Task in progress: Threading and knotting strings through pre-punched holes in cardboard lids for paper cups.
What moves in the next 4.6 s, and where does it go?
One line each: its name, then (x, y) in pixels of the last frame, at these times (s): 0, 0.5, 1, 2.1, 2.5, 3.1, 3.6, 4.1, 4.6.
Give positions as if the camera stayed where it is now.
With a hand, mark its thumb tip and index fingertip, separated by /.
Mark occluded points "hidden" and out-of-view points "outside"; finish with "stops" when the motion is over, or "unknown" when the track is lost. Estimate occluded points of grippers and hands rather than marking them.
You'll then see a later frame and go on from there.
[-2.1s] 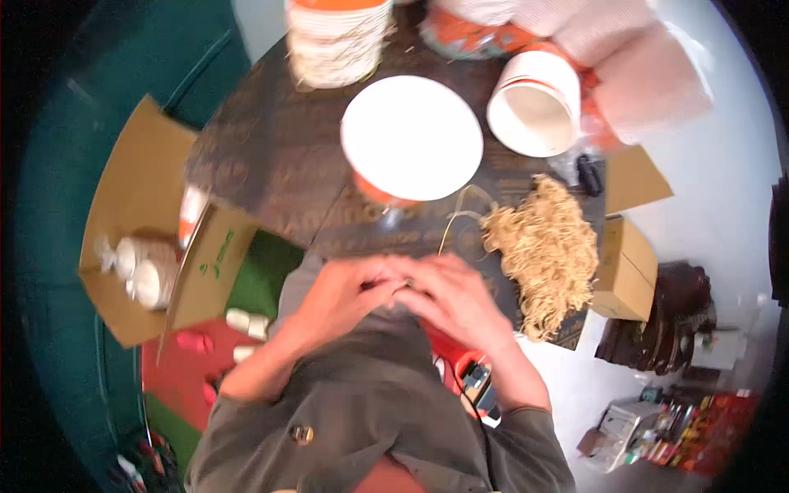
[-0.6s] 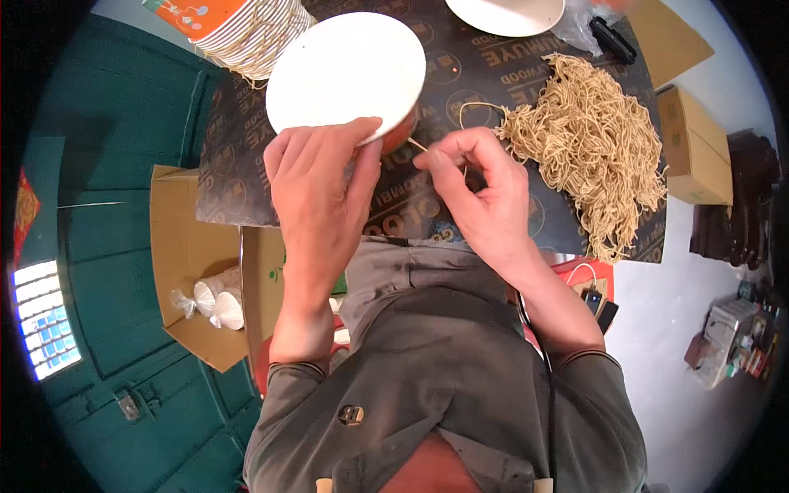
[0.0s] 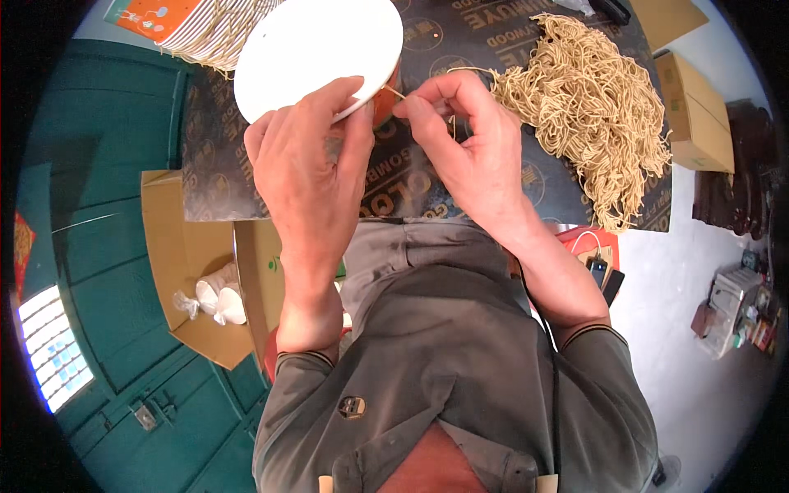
orange and white paper cup: (322, 59) (322, 60) (326, 54) (338, 78) (339, 72) (347, 55) stops
tan piece of string: (451, 121) (452, 123) (451, 118) (435, 82) (447, 87) (458, 101) (456, 104) (445, 62) (453, 103)
left hand: (361, 113)/(359, 88) (363, 114)/(359, 87) (357, 96)/(354, 71) (389, 45)/(392, 51) (425, 44)/(429, 55) (443, 54)/(440, 67) (432, 55)/(433, 58) (433, 50)/(428, 49) (432, 61)/(431, 43)
right hand: (409, 106)/(420, 99) (410, 105)/(418, 98) (405, 101)/(414, 92) (447, 91)/(442, 76) (471, 96)/(463, 76) outside (451, 65)/(445, 59) (454, 65)/(461, 57) (449, 56)/(443, 45)

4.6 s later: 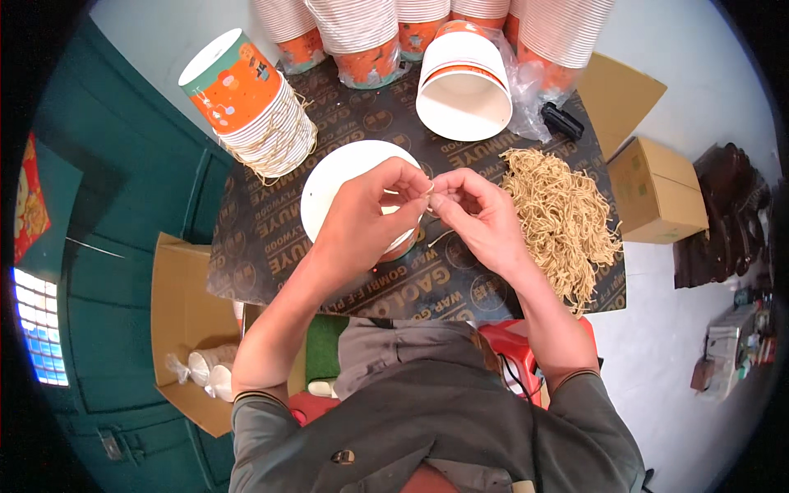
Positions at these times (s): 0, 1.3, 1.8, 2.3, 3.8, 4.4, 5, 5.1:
orange and white paper cup: (365, 200) (365, 200) (365, 200) (365, 200) (365, 200) (388, 173) (380, 177) (382, 176)
left hand: (422, 205)/(423, 192) (426, 206)/(434, 185) (423, 208)/(438, 193) (428, 215)/(442, 197) (420, 209)/(404, 200) (423, 202)/(419, 200) (408, 189)/(403, 191) (409, 188)/(405, 189)
right hand: (434, 199)/(431, 190) (437, 206)/(429, 197) (442, 200)/(433, 206) (440, 208)/(440, 209) (445, 219)/(438, 208) (447, 217)/(446, 215) (432, 199)/(436, 194) (436, 203)/(439, 198)

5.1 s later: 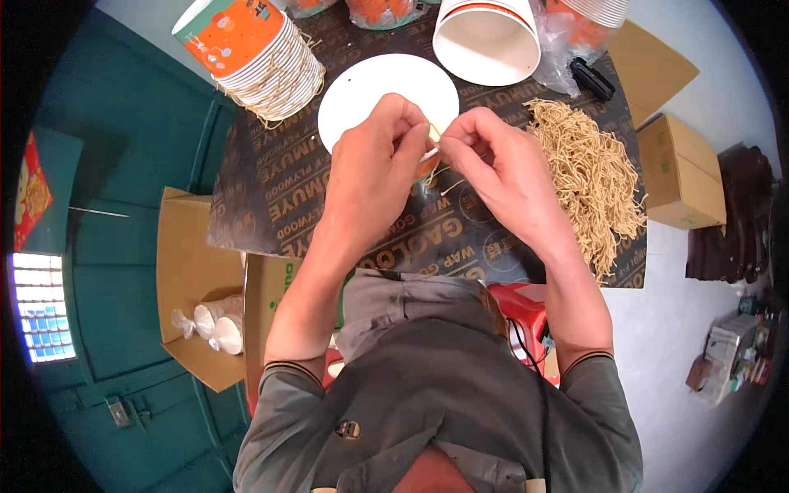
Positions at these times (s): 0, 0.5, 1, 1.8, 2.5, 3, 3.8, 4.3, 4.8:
orange and white paper cup: (388, 113) (386, 112) (403, 109) (402, 116) (402, 117) (404, 117) (401, 123) (407, 117) (415, 117)
tan piece of string: (434, 179) (433, 173) (446, 185) (446, 199) (449, 204) (449, 205) (471, 160) (467, 156) (464, 187)
left hand: (420, 129)/(415, 130) (435, 128)/(433, 129) (453, 142)/(450, 128) (452, 157)/(454, 122) (456, 166)/(449, 163) stops
right hand: (450, 147)/(454, 142) (459, 160)/(464, 159) (467, 155)/(473, 144) (468, 157)/(473, 149) (471, 159)/(482, 144) (473, 164)/(471, 148) (479, 161)/(474, 159) (474, 167)/(475, 153) (471, 173)/(478, 168)

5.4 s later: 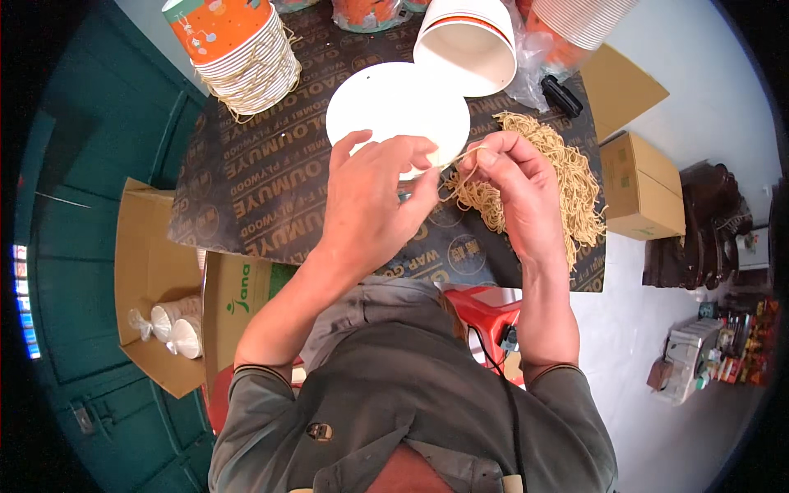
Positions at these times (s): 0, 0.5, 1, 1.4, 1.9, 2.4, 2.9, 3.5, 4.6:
orange and white paper cup: (397, 120) (410, 118) (406, 119) (352, 105) (375, 131) (386, 154) (394, 164) (381, 155) (360, 140)
tan piece of string: (461, 170) (470, 154) (480, 151) (462, 120) (427, 78) (368, 127) (372, 164) (333, 125) (484, 107)
left hand: (429, 173)/(430, 158) (449, 176)/(447, 170) (453, 174)/(448, 170) (404, 144)/(399, 138) (438, 190)/(421, 177) (345, 119)/(354, 115) (346, 116)/(347, 124) (309, 129)/(311, 141) (359, 204)/(360, 176)
right hand: (484, 152)/(477, 153) (478, 155)/(477, 154) (495, 148)/(492, 150) (538, 110)/(508, 91) outside (366, 59)/(361, 44) (365, 129)/(351, 98) (371, 119)/(376, 111) outside

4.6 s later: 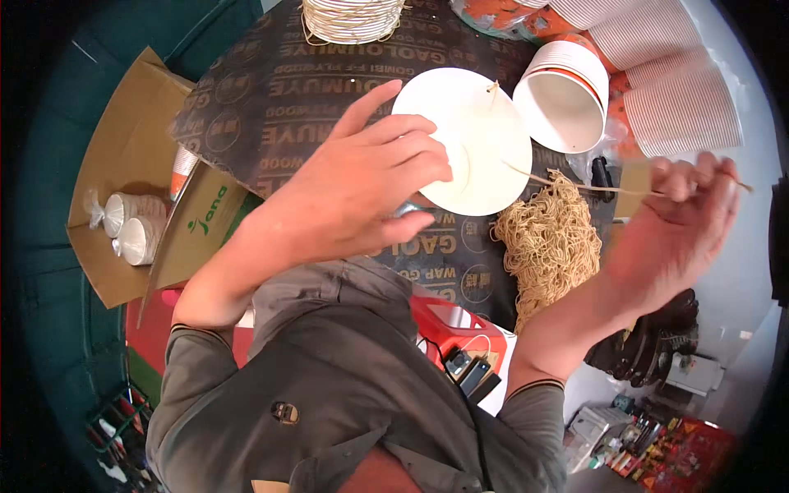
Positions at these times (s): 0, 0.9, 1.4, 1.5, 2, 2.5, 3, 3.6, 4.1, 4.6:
orange and white paper cup: (462, 142) (431, 94) (432, 92) (433, 91) (432, 91) (434, 93) (439, 99) (440, 100) (443, 103) (445, 108)
tan piece of string: (592, 189) (454, 144) (463, 145) (461, 148) (463, 151) (465, 155) (468, 163) (476, 167) (499, 147) (469, 177)
left hand: (425, 201)/(445, 177) (416, 135)/(424, 116) (434, 142)/(440, 114) (437, 142)/(444, 114) (443, 150)/(450, 122) (448, 154)/(456, 124) (451, 160)/(462, 137) (452, 162)/(453, 149) (457, 169)/(464, 144) (458, 170)/(468, 148)
right hand: (727, 189)/(718, 157) (465, 164)/(480, 159) (471, 166)/(484, 168) (469, 168)/(481, 170) (472, 172)/(484, 173) (475, 175)/(487, 177) (476, 178)/(486, 180) (468, 177)/(484, 165) (470, 168)/(480, 171) (471, 176)/(482, 177)

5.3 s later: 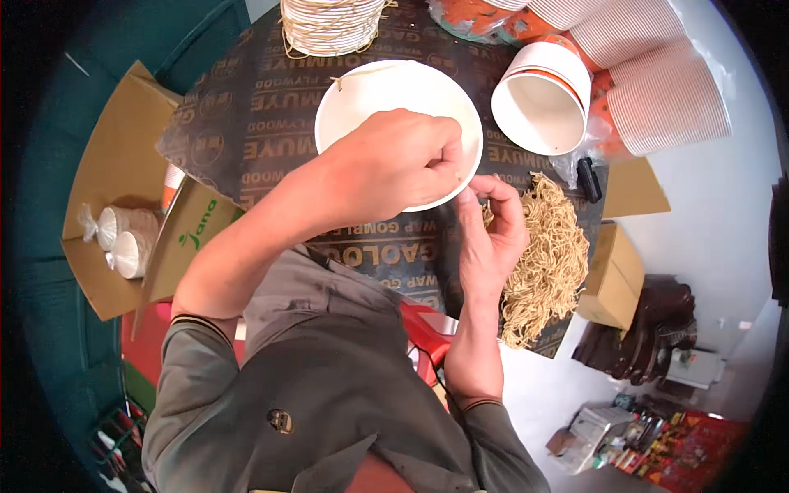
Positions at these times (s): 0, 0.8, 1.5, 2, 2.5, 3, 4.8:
orange and white paper cup: (398, 136) (400, 139) (398, 141) (403, 143) (409, 139) (413, 146) (375, 130)
tan piece of string: (460, 179) (461, 173) (463, 163) (456, 185) (456, 175) (444, 159) (357, 71)
left hand: (448, 171)/(436, 165) (459, 162)/(456, 160) (454, 180)/(442, 174) (461, 162)/(447, 167) (464, 162)/(461, 154) (450, 96)/(446, 92) (423, 202)/(428, 179)
right hand: (458, 190)/(466, 184) (464, 181)/(466, 177) (477, 165)/(469, 161) (468, 204)/(478, 181) (452, 190)/(463, 179) (456, 183)/(461, 185) (449, 172)/(432, 158)

